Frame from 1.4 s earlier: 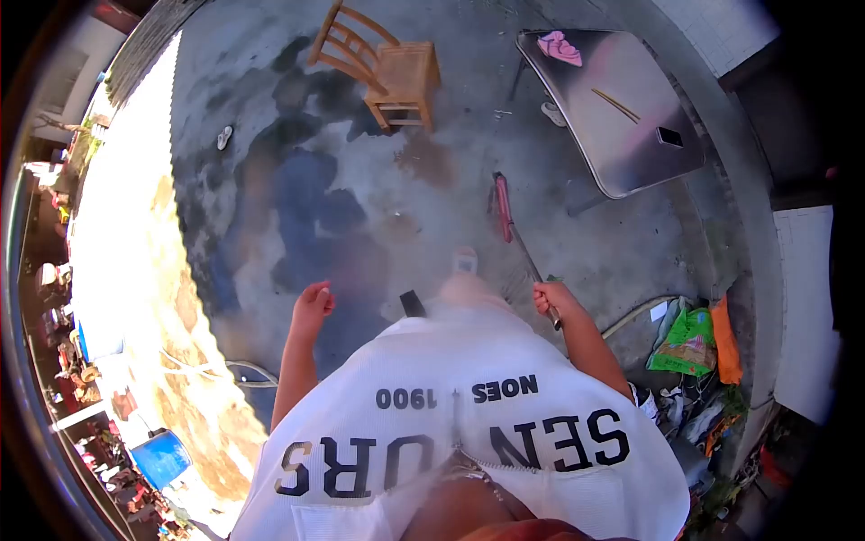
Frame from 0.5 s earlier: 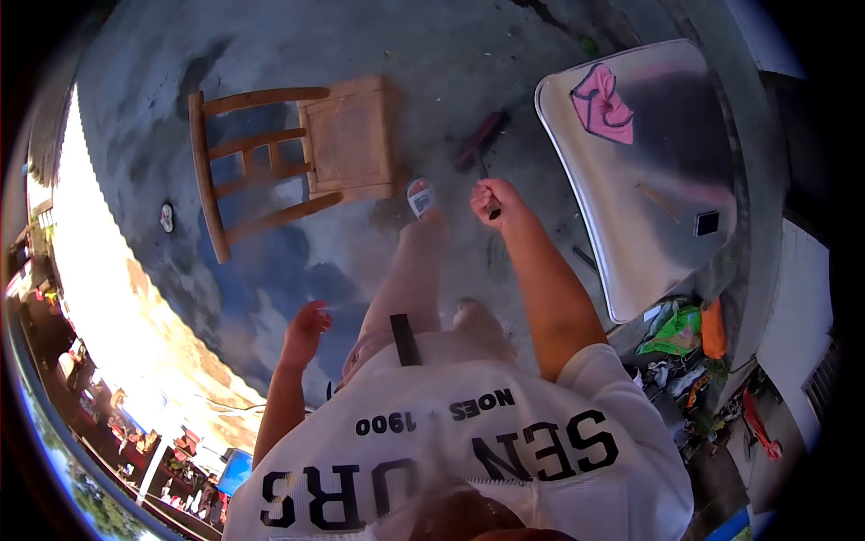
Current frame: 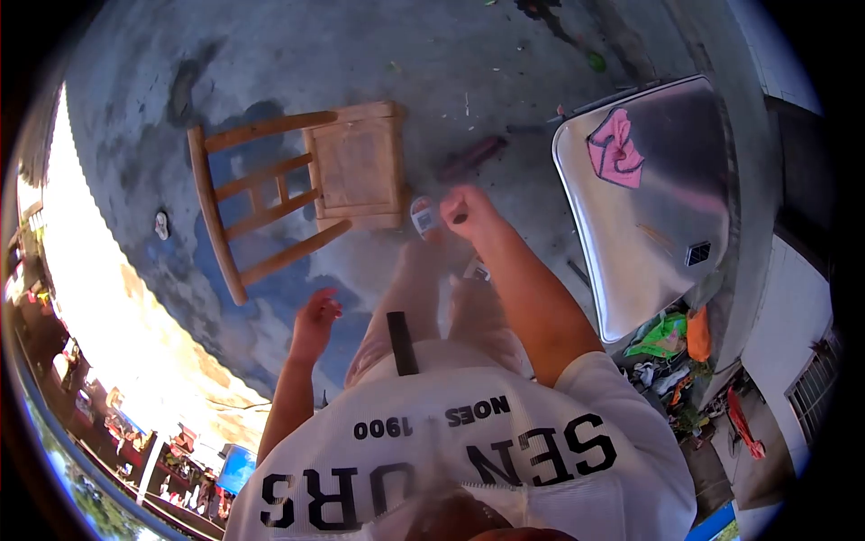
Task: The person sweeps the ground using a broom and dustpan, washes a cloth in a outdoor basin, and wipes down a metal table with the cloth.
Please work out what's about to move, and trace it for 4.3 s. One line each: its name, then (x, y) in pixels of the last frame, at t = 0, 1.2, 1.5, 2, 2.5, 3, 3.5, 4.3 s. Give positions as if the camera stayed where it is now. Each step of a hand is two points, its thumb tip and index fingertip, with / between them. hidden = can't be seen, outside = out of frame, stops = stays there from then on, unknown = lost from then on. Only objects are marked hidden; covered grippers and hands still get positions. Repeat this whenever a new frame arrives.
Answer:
pink broom with metal handle: (472, 160) (419, 5) outside (592, 25) (592, 41) outside outside (625, 34)
left hand: (331, 305)/(334, 293) (378, 140)/(374, 129) (405, 73)/(404, 63) outside outside outside outside outside
right hand: (455, 188)/(459, 195) (471, 45)/(478, 54) (536, 22)/(536, 30) (554, 45)/(555, 52) (541, 59)/(541, 66) outside outside (593, 66)/(594, 66)

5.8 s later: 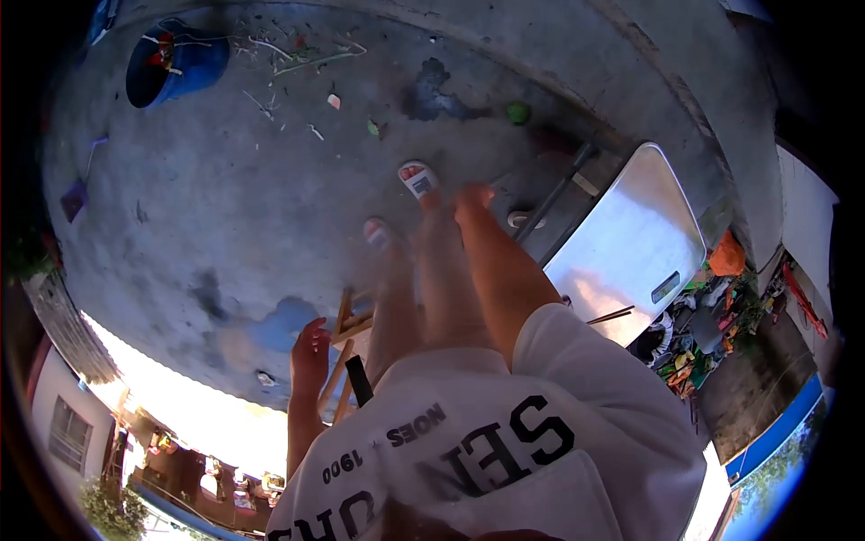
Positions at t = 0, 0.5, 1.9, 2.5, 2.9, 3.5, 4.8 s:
pink broom with metal handle: (551, 142) (382, 73) (304, 173) (309, 324) (240, 264) (200, 190) (51, 234)
left hand: (323, 337)/(324, 321) (320, 333)/(320, 315) (346, 372)/(341, 358) (367, 404)/(360, 395) (348, 422)/(342, 415) (260, 387)/(258, 378) (86, 326)/(88, 321)
right hand: (457, 187)/(459, 193) (444, 216)/(451, 224) (395, 196)/(406, 196) (356, 308)/(361, 309) (320, 280)/(327, 286) (237, 175)/(244, 180) (66, 231)/(68, 229)

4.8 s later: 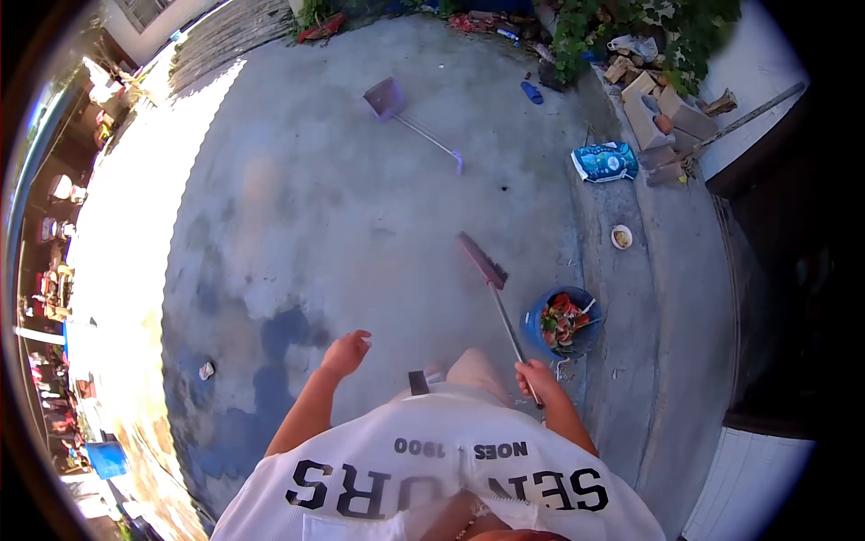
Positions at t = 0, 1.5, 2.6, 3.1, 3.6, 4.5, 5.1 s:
pink broom with metal handle: (484, 264) (458, 94) (395, 106) (370, 119) (336, 150) (390, 97) (499, 107)
purple long-handled dustpan: (385, 100) (385, 100) (409, 51) (381, 66) (379, 90) (388, 65) (450, 113)
left hand: (368, 346)/(368, 338) (387, 107)/(388, 110) (394, 111)/(388, 112) (359, 129)/(355, 130) (342, 159)/(340, 162) (366, 71)/(361, 75) (388, 50)/(385, 51)
right hand: (518, 367)/(521, 373) (502, 126)/(505, 128) (488, 125)/(487, 128) (435, 129)/(439, 130) (394, 174)/(395, 176) (443, 111)/(445, 115) (446, 141)/(441, 144)

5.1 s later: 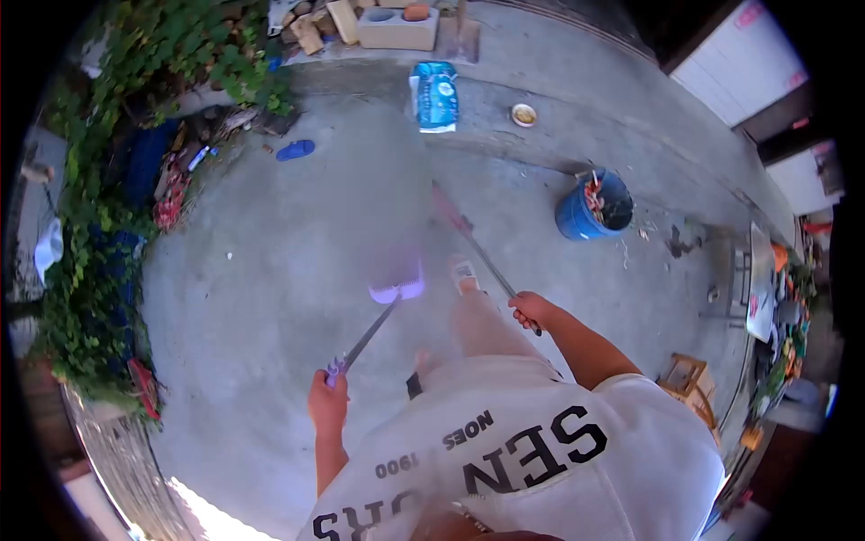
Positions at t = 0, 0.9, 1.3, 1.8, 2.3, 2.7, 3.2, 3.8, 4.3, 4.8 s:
pink broom with metal handle: (453, 214) (679, 327) (700, 298) (711, 230) (688, 219) (679, 187) (677, 206) (672, 224) (671, 231) (709, 240)
purple long-handled dustpan: (396, 277) (637, 286) (664, 255) (645, 246) (632, 246) (635, 243) (640, 241) (644, 241) (652, 244) (674, 253)
pile of vegetable stalks and scraps: (638, 241) (638, 241) (638, 241) (638, 241) (660, 214) (678, 209) (684, 214) (673, 224) (697, 226) (713, 246)
left hand: (341, 376)/(335, 380) (664, 284)/(656, 276) (687, 254)/(682, 246) (701, 250)/(697, 245) (696, 260)/(694, 256) (698, 257)/(695, 253) (699, 255)/(697, 249) (699, 255)/(695, 251) (698, 259)/(694, 254) (703, 284)/(698, 281)
right hand: (512, 303)/(515, 310) (661, 373)/(661, 380) (692, 338)/(694, 342) (708, 265)/(709, 270) (703, 268)/(703, 271) (700, 235)/(698, 237) (708, 237)/(704, 236) (700, 270)/(699, 272) (686, 282)/(689, 286) (719, 299)/(720, 302)

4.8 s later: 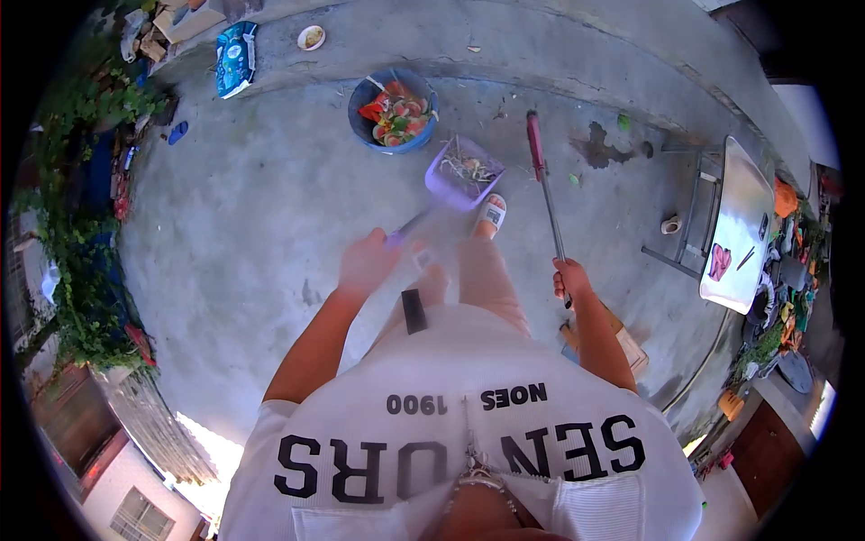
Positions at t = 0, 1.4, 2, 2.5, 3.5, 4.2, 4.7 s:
pink broom with metal handle: (537, 147) (463, 185) (401, 111) (516, 139) (535, 95) (496, 72) (486, 100)
purple long-handled dustpan: (464, 173) (366, 111) (293, 136) (349, 133) (516, 79) (489, 80) (472, 94)
pile of vegetable stalks and scraps: (466, 168) (398, 117) stops
left hand: (395, 250)/(382, 244) (275, 338)/(292, 337) (216, 358)/(229, 355) (214, 347)/(213, 346) (472, 154)/(468, 155) (469, 163)/(455, 159) (457, 185)/(443, 181)
right hand: (554, 260)/(557, 266) (507, 268)/(516, 277) (499, 231)/(508, 225) (532, 259)/(535, 263) (578, 169)/(579, 173) (561, 146)/(561, 149) (559, 149)/(562, 149)

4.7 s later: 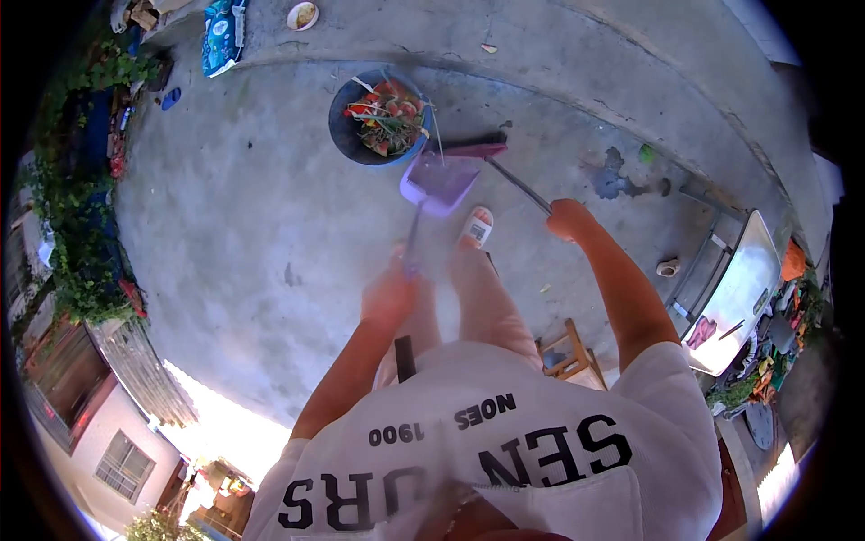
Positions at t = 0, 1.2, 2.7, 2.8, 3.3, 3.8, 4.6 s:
pink broom with metal handle: (476, 147) (541, 274) (157, 165) (156, 176) (170, 181) hidden hidden
purple long-handled dustpan: (439, 183) (354, 404) (112, 258) (123, 229) (143, 192) hidden hidden
left hand: (412, 276)/(397, 268) (249, 407)/(254, 400) (148, 306)/(158, 310) (147, 276)/(156, 282) (146, 130)/(142, 127) (508, 212)/(519, 207) (705, 319)/(701, 317)
right hand: (550, 224)/(555, 221) (525, 352)/(523, 355) (225, 201)/(230, 208) (182, 176)/(185, 190) (221, 158)/(224, 155) (512, 413)/(512, 405) (584, 418)/(584, 413)

